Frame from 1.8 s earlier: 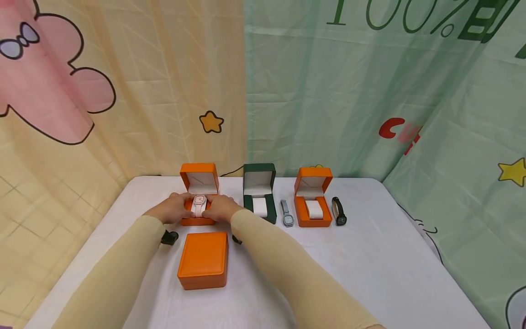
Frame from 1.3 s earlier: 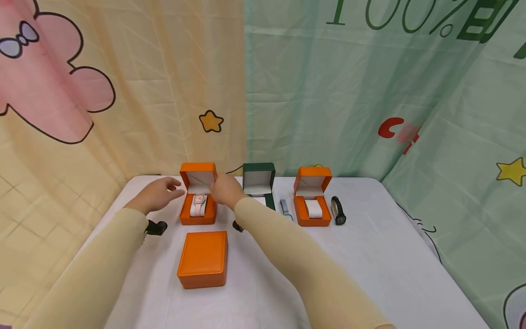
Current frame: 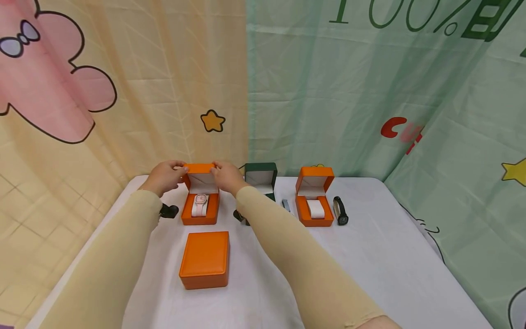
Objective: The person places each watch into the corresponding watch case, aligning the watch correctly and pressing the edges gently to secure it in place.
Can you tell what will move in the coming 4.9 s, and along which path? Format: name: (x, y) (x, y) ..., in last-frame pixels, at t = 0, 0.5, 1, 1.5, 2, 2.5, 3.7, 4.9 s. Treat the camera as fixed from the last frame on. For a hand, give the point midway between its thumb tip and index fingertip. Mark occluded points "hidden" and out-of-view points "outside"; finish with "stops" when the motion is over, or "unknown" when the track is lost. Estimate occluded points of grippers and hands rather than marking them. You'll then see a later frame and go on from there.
left hand: (185, 168) (185, 169) (184, 170) (184, 172) (183, 174) (183, 178) (182, 188) (181, 202)
right hand: (209, 165) (208, 165) (208, 167) (208, 169) (207, 172) (206, 176) (204, 187) (206, 202)

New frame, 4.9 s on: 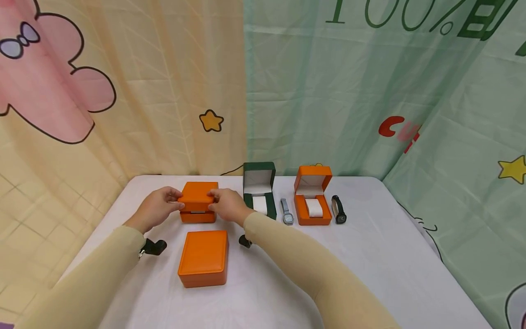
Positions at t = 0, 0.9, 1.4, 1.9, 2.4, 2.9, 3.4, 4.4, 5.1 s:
left hand: (180, 202) (180, 208) (181, 208) (180, 208) (180, 208) (206, 191) (245, 196) (253, 207) (255, 207)
right hand: (204, 201) (203, 208) (203, 208) (203, 208) (207, 205) (247, 190) (283, 210) (285, 220) (286, 221)

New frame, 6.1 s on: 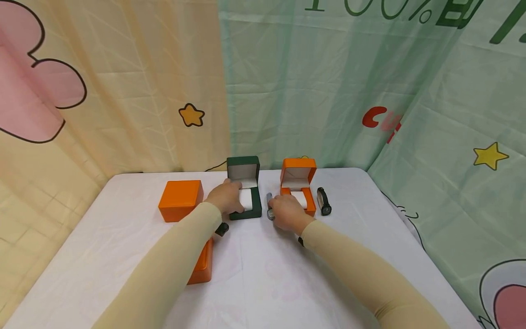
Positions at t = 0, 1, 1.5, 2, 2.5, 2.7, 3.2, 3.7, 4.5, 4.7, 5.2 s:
light blue digital watch: (270, 207) (269, 207) (270, 201) (264, 196) (262, 196) (262, 196) (261, 196) (259, 196) stops
right hand: (271, 215) (268, 218) (268, 207) (263, 201) (261, 201) (260, 201) (259, 200) (258, 200) (255, 198) stops

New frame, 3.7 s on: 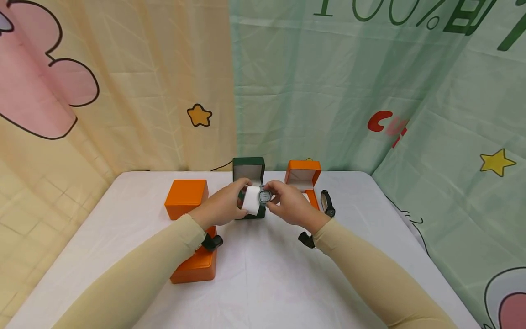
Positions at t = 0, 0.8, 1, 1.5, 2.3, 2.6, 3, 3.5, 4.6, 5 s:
right hand: (263, 200) (261, 198) (260, 197) (260, 196) (258, 191) (260, 189) (260, 192) stops

